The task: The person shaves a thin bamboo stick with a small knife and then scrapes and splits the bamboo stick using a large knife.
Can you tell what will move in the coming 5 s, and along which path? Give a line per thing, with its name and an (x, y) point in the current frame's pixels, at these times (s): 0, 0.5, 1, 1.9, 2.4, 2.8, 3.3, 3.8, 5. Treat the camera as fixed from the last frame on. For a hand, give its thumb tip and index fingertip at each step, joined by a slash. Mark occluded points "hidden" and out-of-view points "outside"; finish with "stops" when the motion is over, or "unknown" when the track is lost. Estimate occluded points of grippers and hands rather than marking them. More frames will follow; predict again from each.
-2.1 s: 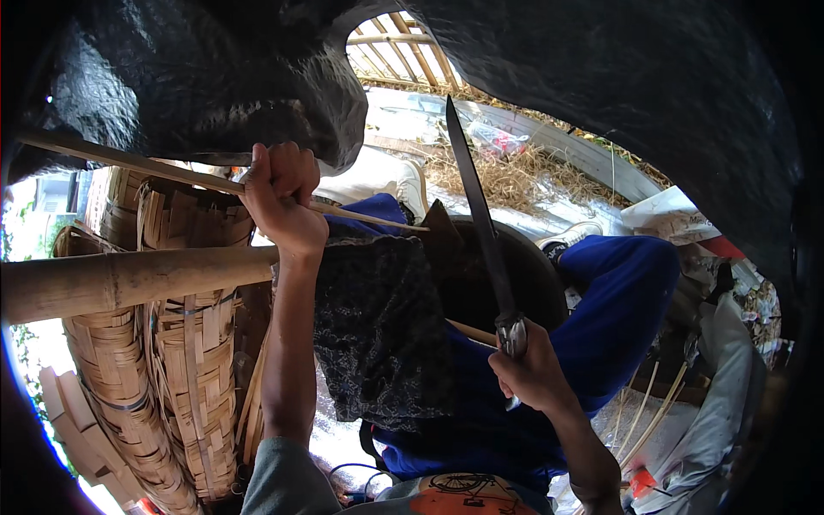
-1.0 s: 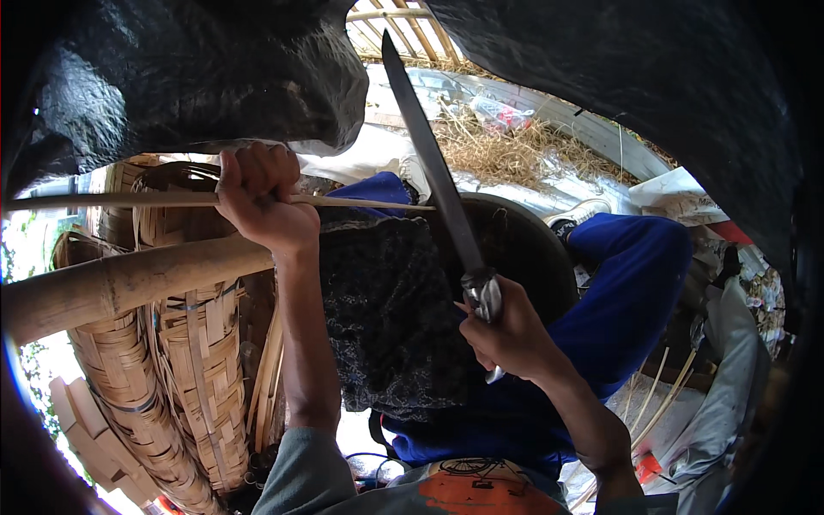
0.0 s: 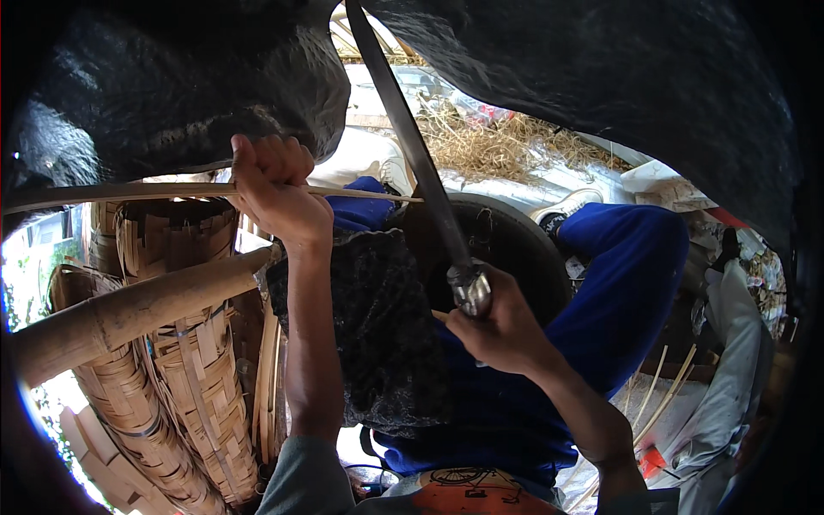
thin bamboo stick: (216, 189) (204, 210) (209, 201) (210, 283) (255, 359) (353, 377) (357, 374) (349, 363) (356, 354)
large long-bladed knife: (431, 191) (424, 195) (398, 230) (418, 246) (419, 274) (395, 323) (395, 325) (392, 316) (380, 295)
left hand: (234, 141)/(265, 187) (207, 162)/(244, 203) (222, 154)/(256, 199) (258, 219)/(280, 224) (259, 306)/(294, 342) (359, 338)/(364, 360) (360, 351)/(358, 367) (346, 337)/(351, 352) (346, 384)/(366, 400)
right hand: (453, 315)/(455, 300) (455, 283)/(457, 275) (431, 323)/(430, 314) (458, 341)/(463, 334) (465, 366)/(473, 358) (464, 400)/(472, 361) (474, 385)/(493, 376) (466, 377)/(467, 326) (433, 337)/(456, 325)

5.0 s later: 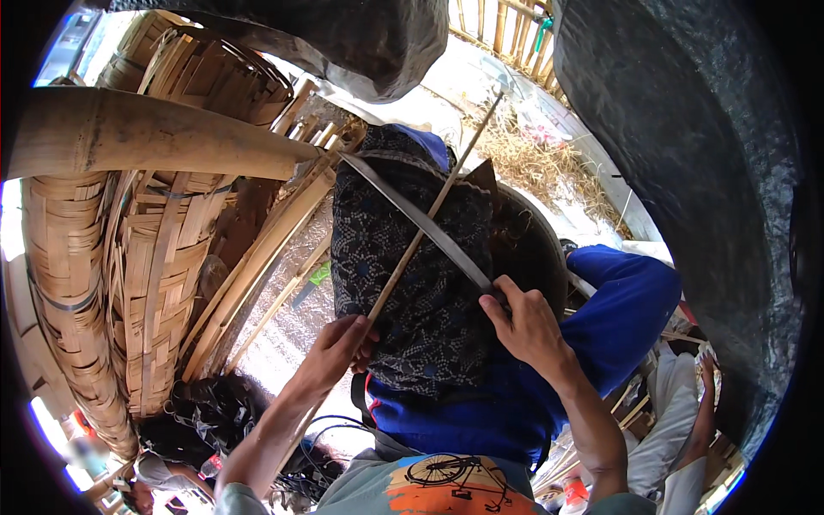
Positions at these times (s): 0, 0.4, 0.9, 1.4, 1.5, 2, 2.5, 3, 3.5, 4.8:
thin bamboo stick: (386, 291) (390, 267) (388, 271) (393, 274) (400, 281) (402, 281) (388, 270) (387, 271) (395, 272) (399, 267)
large long-bladed knife: (440, 239) (422, 248) (402, 238) (413, 236) (413, 245) (399, 224) (409, 236) (400, 238) (414, 219) (441, 193)
left hand: (366, 319)/(373, 344) (383, 283)/(383, 325) (374, 315)/(377, 360) (385, 279)/(389, 327) (389, 296)/(389, 347) (385, 302)/(388, 351) (380, 283)/(383, 329) (380, 298)/(379, 340) (381, 276)/(392, 317) (396, 272)/(394, 313)
right hand: (482, 298)/(499, 295) (481, 303)/(497, 298) (466, 286)/(490, 278) (473, 291)/(498, 293) (476, 304)/(501, 304) (451, 274)/(482, 283) (476, 296)/(501, 306) (456, 294)/(488, 298) (466, 275)/(495, 286) (494, 256)/(512, 268)

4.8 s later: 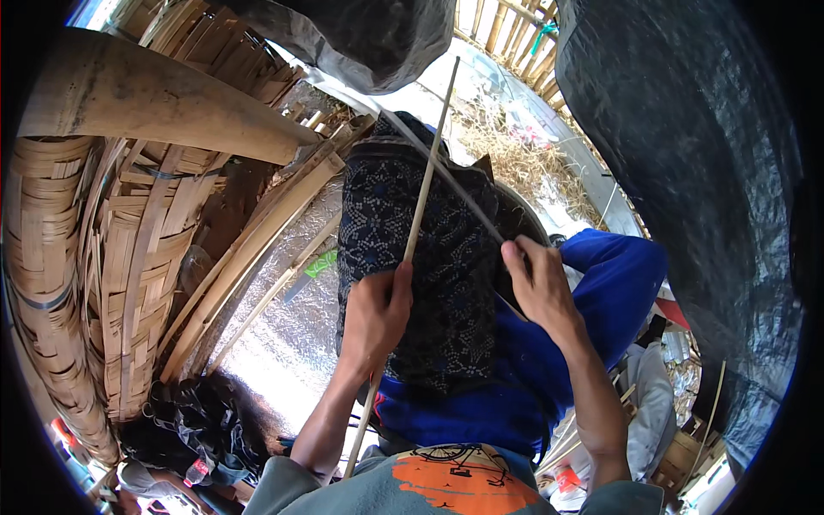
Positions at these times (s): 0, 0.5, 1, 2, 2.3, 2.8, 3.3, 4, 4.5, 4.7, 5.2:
thin bamboo stick: (408, 257) (416, 261) (435, 291) (410, 250) (423, 271) (396, 274) (406, 255) (408, 276) (408, 250) (413, 250) (403, 258)
large long-bladed knife: (451, 183) (422, 227) (465, 131) (403, 208) (410, 167) (462, 121) (408, 220) (430, 194) (434, 202) (416, 229) (400, 206)
left hand: (407, 263)/(402, 305) (415, 271)/(406, 297) (417, 328)/(408, 351) (411, 259)/(398, 287) (422, 284)/(409, 310) (394, 306)/(390, 325) (401, 261)/(404, 296) (395, 280)/(404, 319) (405, 258)/(399, 284) (411, 261)/(403, 282) (401, 270)/(395, 286)
right hand: (504, 247)/(518, 260) (474, 284)/(500, 301) (488, 192)/(503, 207) (458, 264)/(485, 281) (453, 214)/(481, 233) (501, 177)/(515, 196) (479, 283)/(505, 296) (469, 267)/(495, 273) (495, 264)/(514, 277) (481, 288)/(508, 299) (459, 261)/(490, 269)

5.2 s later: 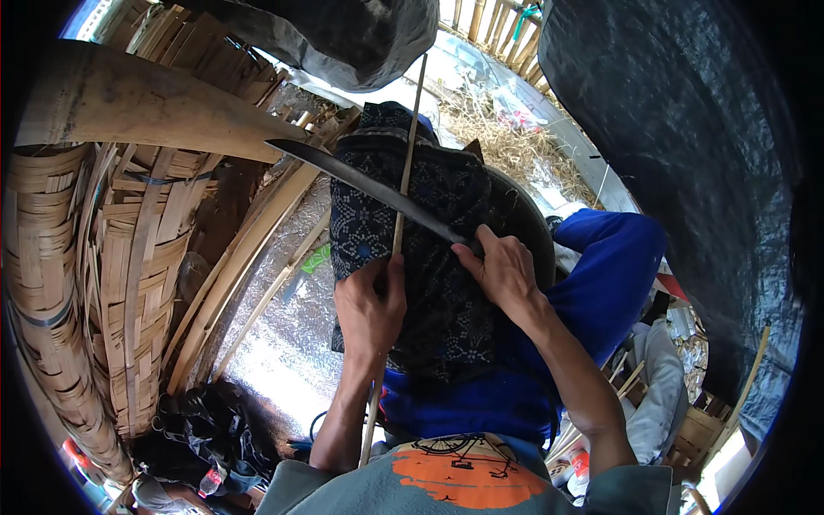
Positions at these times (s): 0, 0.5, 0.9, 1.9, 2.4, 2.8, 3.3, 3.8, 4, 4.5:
thin bamboo stick: (397, 247) (399, 242) (395, 252) (406, 255) (394, 254) (409, 244) (428, 277) (405, 238) (406, 248) (393, 249)
large long-bladed knife: (390, 197) (391, 202) (380, 188) (412, 195) (387, 180) (403, 190) (402, 149) (419, 202) (416, 202) (383, 184)
left hand: (395, 259)/(390, 276) (395, 252)/(393, 276) (391, 263)/(388, 291) (402, 266)/(396, 297) (390, 260)/(394, 295) (404, 257)/(398, 285) (414, 289)/(412, 317) (402, 251)/(392, 278) (405, 257)/(396, 281) (393, 258)/(389, 281)
right hand: (453, 247)/(485, 254) (450, 247)/(484, 252) (438, 227)/(472, 232) (457, 242)/(487, 250) (443, 226)/(473, 233) (461, 235)/(486, 243) (442, 207)/(471, 214) (483, 254)/(506, 261) (473, 252)/(499, 261) (439, 227)/(469, 235)

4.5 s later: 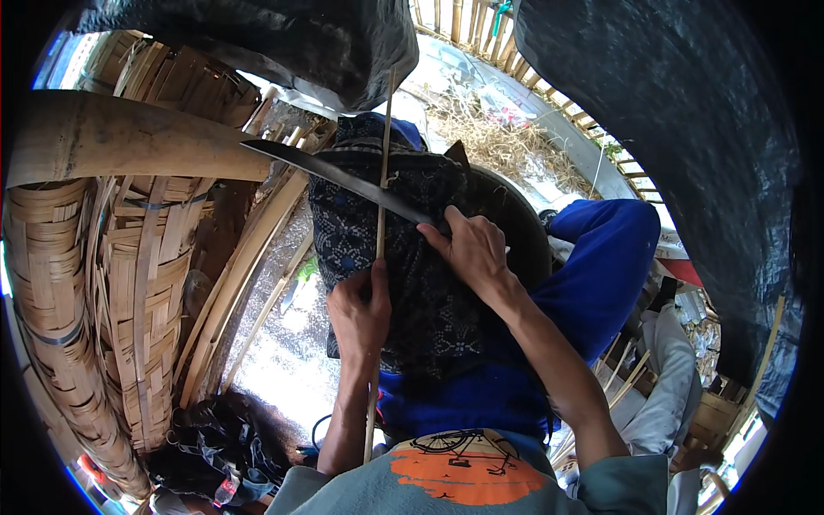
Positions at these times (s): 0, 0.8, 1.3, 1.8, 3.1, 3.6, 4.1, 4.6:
thin bamboo stick: (380, 252) (392, 256) (398, 272) (388, 245) (395, 264) (396, 269) (403, 254) (407, 253)
large long-bladed knife: (368, 191) (412, 215) (420, 206) (411, 215) (411, 209) (402, 212) (442, 160) (419, 234)
left hand: (379, 261)/(378, 283) (388, 267)/(385, 298) (390, 303)/(381, 332) (385, 262)/(380, 286) (386, 301)/(383, 331) (387, 311)/(381, 339) (402, 276)/(387, 307) (410, 264)/(396, 284)
right hand: (425, 228)/(457, 234) (482, 265)/(504, 248) (496, 257)/(515, 244) (488, 253)/(506, 237) (480, 244)/(501, 235) (478, 266)/(489, 249) (498, 240)/(510, 235) (483, 284)/(504, 283)

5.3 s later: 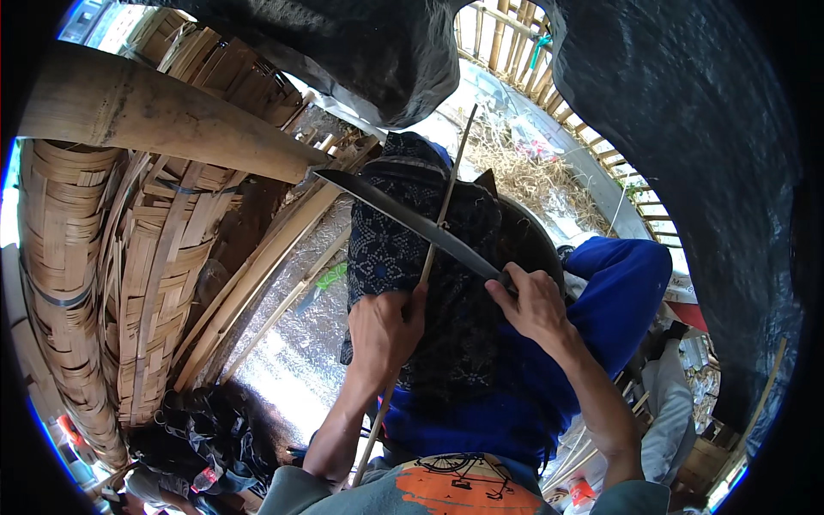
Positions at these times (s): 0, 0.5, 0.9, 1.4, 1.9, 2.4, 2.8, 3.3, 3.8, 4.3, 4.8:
thin bamboo stick: (425, 276) (413, 248) (422, 251) (419, 256) (417, 260) (421, 272) (425, 268) (426, 275) (404, 273) stops
large long-bladed knife: (431, 233) (422, 199) (427, 211) (423, 217) (422, 228) (455, 172) (435, 243) (463, 167) (417, 267) (423, 248) (420, 241)
left hand: (421, 289)/(405, 318) (416, 256)/(412, 277) (421, 258)/(416, 289) (423, 263)/(437, 279) (423, 275)/(414, 283) (421, 298)/(412, 310) (425, 286)/(418, 300) (422, 294)/(414, 307) (403, 284)/(408, 310) stops
right hand: (489, 281)/(510, 285) (476, 254)/(496, 261) (485, 263)/(505, 266) (482, 270)/(503, 275) (480, 277)/(504, 283) (480, 227)/(496, 245) (496, 298)/(518, 306) (490, 220)/(506, 240) (487, 308)/(509, 307) (479, 291)/(507, 293) (479, 276)/(506, 279)

